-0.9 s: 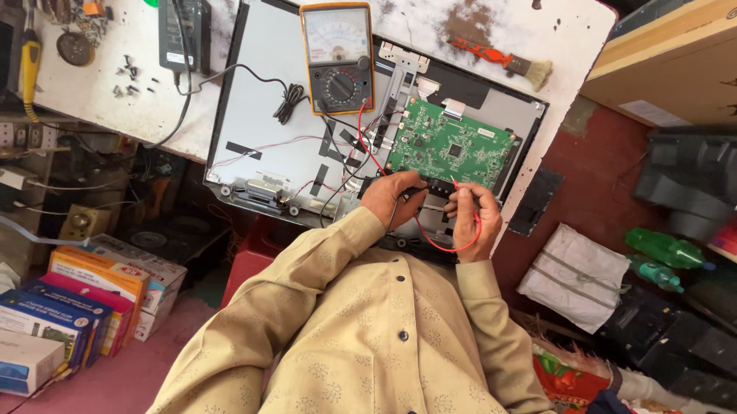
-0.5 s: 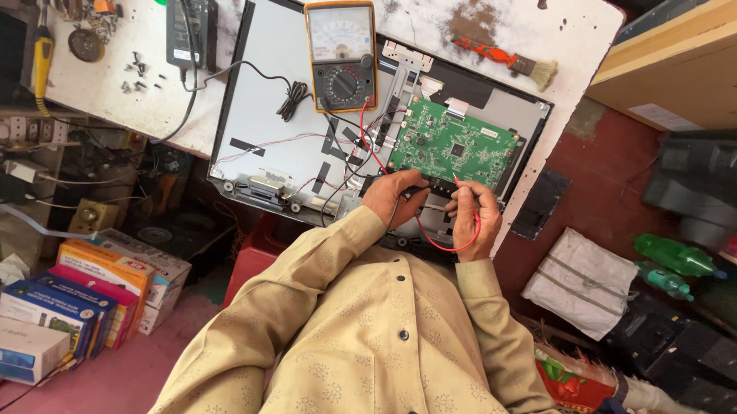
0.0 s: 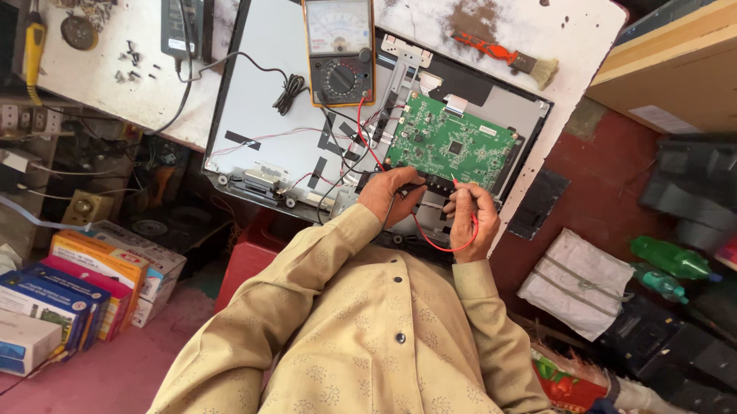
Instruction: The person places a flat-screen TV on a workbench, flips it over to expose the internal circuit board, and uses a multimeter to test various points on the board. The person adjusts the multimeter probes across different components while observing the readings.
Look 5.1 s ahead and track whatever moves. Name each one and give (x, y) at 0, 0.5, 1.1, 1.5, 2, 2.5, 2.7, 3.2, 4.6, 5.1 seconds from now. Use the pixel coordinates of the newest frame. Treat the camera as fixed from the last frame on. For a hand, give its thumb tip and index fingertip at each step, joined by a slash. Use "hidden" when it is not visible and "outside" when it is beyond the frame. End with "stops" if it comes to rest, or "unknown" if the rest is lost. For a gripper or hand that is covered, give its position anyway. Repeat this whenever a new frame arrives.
red multimeter probe: (463, 195) (452, 197) (448, 197) (447, 196) (467, 207) (458, 199) (459, 192) (454, 190) (439, 166) (431, 150)
right hand: (462, 191)/(457, 186) (451, 192)/(447, 186) (446, 193)/(442, 187) (445, 191)/(443, 187) (461, 200)/(464, 195) (451, 195)/(456, 188) (452, 188)/(458, 179) (448, 185)/(451, 178) (431, 159)/(438, 158) (423, 135)/(430, 141)

